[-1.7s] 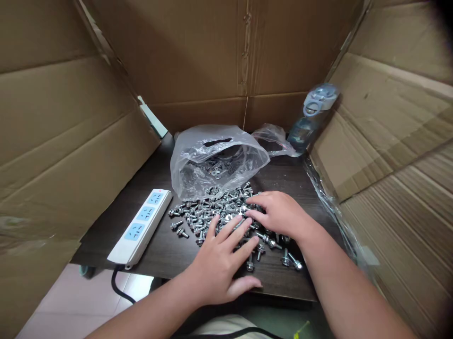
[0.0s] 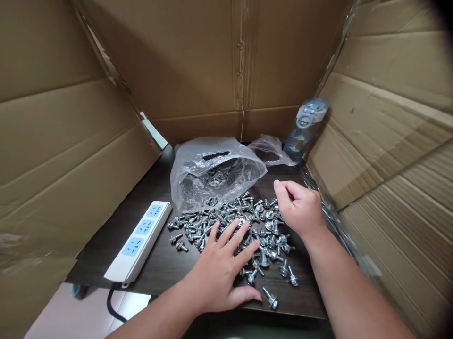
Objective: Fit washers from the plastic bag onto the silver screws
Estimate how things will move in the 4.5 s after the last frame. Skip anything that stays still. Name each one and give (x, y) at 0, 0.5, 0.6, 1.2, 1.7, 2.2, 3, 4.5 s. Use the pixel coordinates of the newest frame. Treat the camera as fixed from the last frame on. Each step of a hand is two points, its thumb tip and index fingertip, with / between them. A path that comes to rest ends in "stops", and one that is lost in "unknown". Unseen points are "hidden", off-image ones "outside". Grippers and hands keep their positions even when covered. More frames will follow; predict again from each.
large clear plastic bag of washers: (214, 173) (214, 173) (214, 173) (199, 152) (188, 159) (174, 167) (175, 167) (201, 164)
left hand: (259, 301)/(260, 243) (255, 284)/(256, 232) (218, 217)/(207, 182) (161, 127)/(163, 120) (160, 139)/(159, 135) (163, 210)/(162, 221) (159, 135)/(162, 135) (177, 123)/(179, 124)
right hand: (277, 185)/(276, 194) (275, 186)/(276, 196) (274, 187)/(275, 198) (275, 187)/(276, 199) (269, 192)/(274, 205) (266, 194)/(270, 205) (266, 193)/(271, 207) (232, 152)/(232, 157)

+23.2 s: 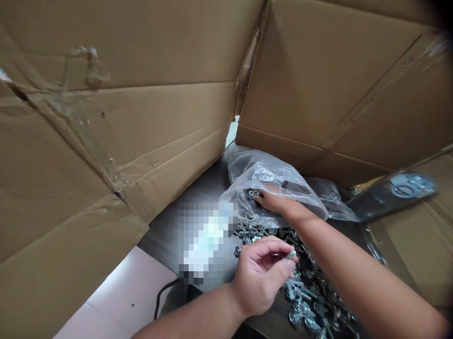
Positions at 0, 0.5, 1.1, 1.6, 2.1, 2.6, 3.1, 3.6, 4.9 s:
silver screw: (291, 255) (281, 239) (278, 233) (282, 232) (288, 240) (298, 246) (303, 256) (297, 249) (313, 287)
small metal washer: hidden hidden (270, 191) (287, 227) (295, 236) (300, 248) (305, 255) (295, 249) (312, 288)
left hand: (296, 264)/(299, 255) (287, 246)/(286, 240) (283, 241)/(277, 231) (283, 237)/(279, 233) (288, 248)/(286, 242) (296, 258)/(298, 254) (312, 262)/(306, 261) (299, 259)/(299, 253) (314, 300)/(325, 288)
right hand: (254, 196)/(258, 196) (266, 192)/(264, 197) (273, 193)/(267, 191) (291, 229)/(284, 227) (304, 246)/(296, 238) (315, 275)/(305, 252) (311, 260)/(310, 253) (312, 247)/(308, 234) (246, 220)/(248, 223)

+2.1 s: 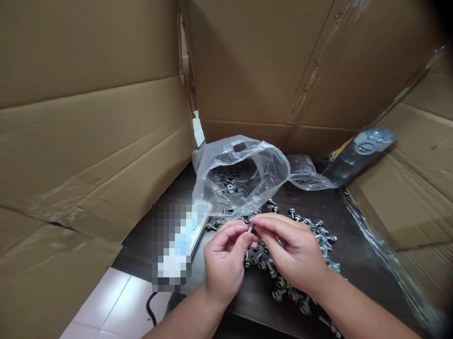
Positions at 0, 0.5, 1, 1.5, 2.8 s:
silver screw: (250, 229) (258, 233) (263, 241) (260, 235) (272, 269)
small metal washer: (252, 224) (260, 234) (268, 239) (258, 236) (271, 271)
left hand: (251, 237)/(249, 230) (257, 245)/(257, 241) (269, 246)/(268, 245) (262, 245)/(262, 239) (274, 281)/(279, 268)
right hand: (262, 231)/(251, 226) (280, 256)/(258, 238) (275, 242)/(273, 235) (273, 229)/(273, 217) (223, 217)/(226, 219)

